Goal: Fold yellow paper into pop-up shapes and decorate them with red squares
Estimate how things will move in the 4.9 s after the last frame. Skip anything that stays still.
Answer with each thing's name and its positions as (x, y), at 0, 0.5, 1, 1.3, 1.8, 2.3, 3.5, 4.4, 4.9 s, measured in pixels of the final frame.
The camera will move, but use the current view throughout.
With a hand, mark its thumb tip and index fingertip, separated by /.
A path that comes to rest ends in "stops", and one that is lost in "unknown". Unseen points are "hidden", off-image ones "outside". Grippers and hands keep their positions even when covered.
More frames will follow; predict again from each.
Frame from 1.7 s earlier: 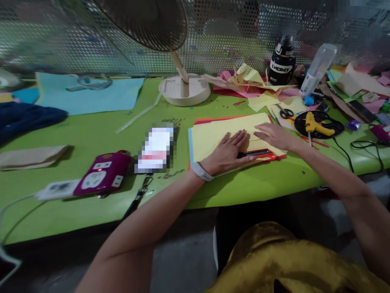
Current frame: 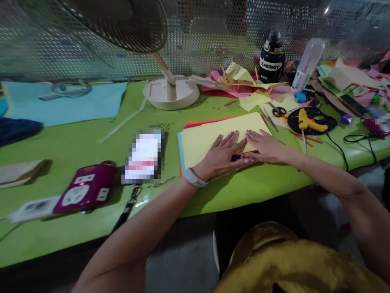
folded yellow paper: (236, 127) (235, 128) (227, 130) (232, 130) (237, 128) (238, 126) (233, 130) stops
left hand: (250, 161)/(247, 139) (250, 160)/(246, 137) (228, 166)/(218, 140) (219, 136)/(215, 123) (237, 139)/(236, 139) (239, 141)/(237, 136) unknown
right hand: (242, 157)/(242, 138) (248, 155)/(247, 135) (255, 150)/(249, 133) (250, 130)/(247, 113) (241, 143)/(242, 117) (253, 143)/(244, 120) (249, 141)/(250, 114) (244, 140)/(244, 141) (244, 137)/(245, 139)

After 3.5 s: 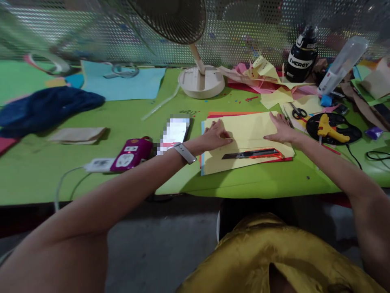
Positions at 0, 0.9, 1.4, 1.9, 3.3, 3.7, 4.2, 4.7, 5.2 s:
right hand: (263, 139)/(268, 112) (258, 137)/(259, 139) (259, 135)/(259, 137) (260, 134)/(260, 136) (253, 148)/(255, 134) (270, 134)/(271, 134) (270, 135)/(272, 138) (273, 135)/(276, 138) (274, 134)/(272, 130)

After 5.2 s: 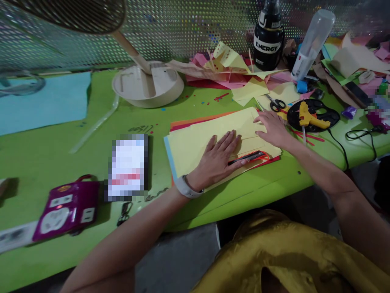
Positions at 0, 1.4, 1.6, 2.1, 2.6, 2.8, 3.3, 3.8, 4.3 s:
left hand: (245, 161)/(242, 135) (245, 164)/(242, 135) (245, 164)/(242, 136) (247, 164)/(241, 135) (249, 163)/(242, 134) (248, 164)/(241, 134) (226, 170)/(216, 137) (217, 146)/(210, 133) (234, 142)/(222, 146)
right hand: (257, 132)/(254, 127) (242, 151)/(239, 135) (240, 160)/(237, 137) (241, 159)/(239, 137) (243, 159)/(240, 136) (244, 159)/(238, 136) (257, 154)/(254, 132) (253, 138)/(255, 127) (236, 139)/(244, 141)

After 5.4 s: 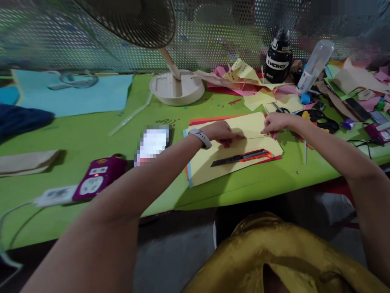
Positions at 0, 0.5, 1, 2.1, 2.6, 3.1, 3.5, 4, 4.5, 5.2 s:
folded yellow paper: (241, 126) (238, 126) (235, 127) (239, 130) (240, 136) (236, 134) (235, 134) (241, 129) (243, 130) (242, 126)
left hand: (245, 141)/(231, 144) (237, 143)/(226, 142) (212, 141)/(198, 142) (237, 123)/(231, 130) (242, 126)/(239, 132) (237, 119)/(233, 130) (236, 118)/(236, 127) (239, 122)/(246, 124) (246, 129)/(248, 131) (239, 122)/(241, 125)
right hand: (259, 138)/(268, 135) (248, 140)/(258, 139) (248, 138)/(254, 136) (258, 133)/(237, 128) (253, 140)/(235, 143) (251, 145)/(233, 147) (248, 146)/(235, 149) (242, 135)/(240, 130) (242, 135)/(241, 120) (241, 133)/(244, 131)

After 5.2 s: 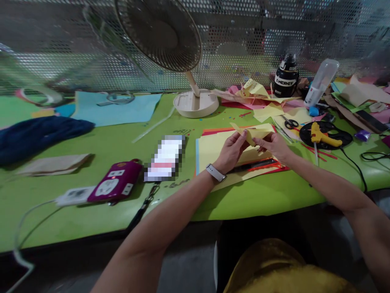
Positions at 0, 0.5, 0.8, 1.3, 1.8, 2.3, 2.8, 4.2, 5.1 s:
left hand: (249, 131)/(251, 134) (251, 135)/(253, 135) (252, 136)/(253, 133) (251, 134)/(253, 136) (250, 134)/(252, 137) (250, 135)/(250, 138) (248, 132)/(241, 142) stops
right hand: (250, 141)/(253, 140) (250, 141)/(253, 141) (250, 141)/(252, 139) (251, 141)/(253, 142) (250, 141)/(252, 141) (252, 138)/(253, 143) (260, 127)/(263, 139) (247, 153)/(249, 152) (262, 128)/(264, 139)

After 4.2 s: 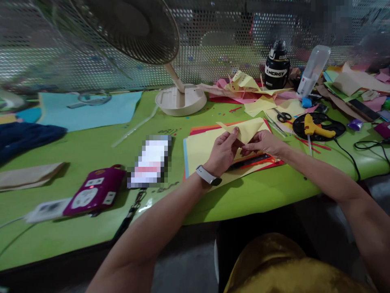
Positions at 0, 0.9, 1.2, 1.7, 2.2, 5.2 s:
folded yellow paper: (244, 132) (245, 132) (245, 132) (241, 134) (252, 117) (238, 117)
black-handled scissors: (282, 116) (282, 116) (282, 116) (282, 116) (282, 116) (270, 130)
left hand: (241, 128)/(236, 140) (240, 127)/(234, 139) (239, 126)/(235, 137) (242, 134)/(243, 118) (231, 126)/(243, 129) (236, 118)/(237, 129)
right hand: (238, 150)/(241, 148) (253, 122)/(256, 134) (265, 102)/(261, 123) (244, 135)/(248, 140) (251, 124)/(256, 123) (265, 129)/(263, 125)

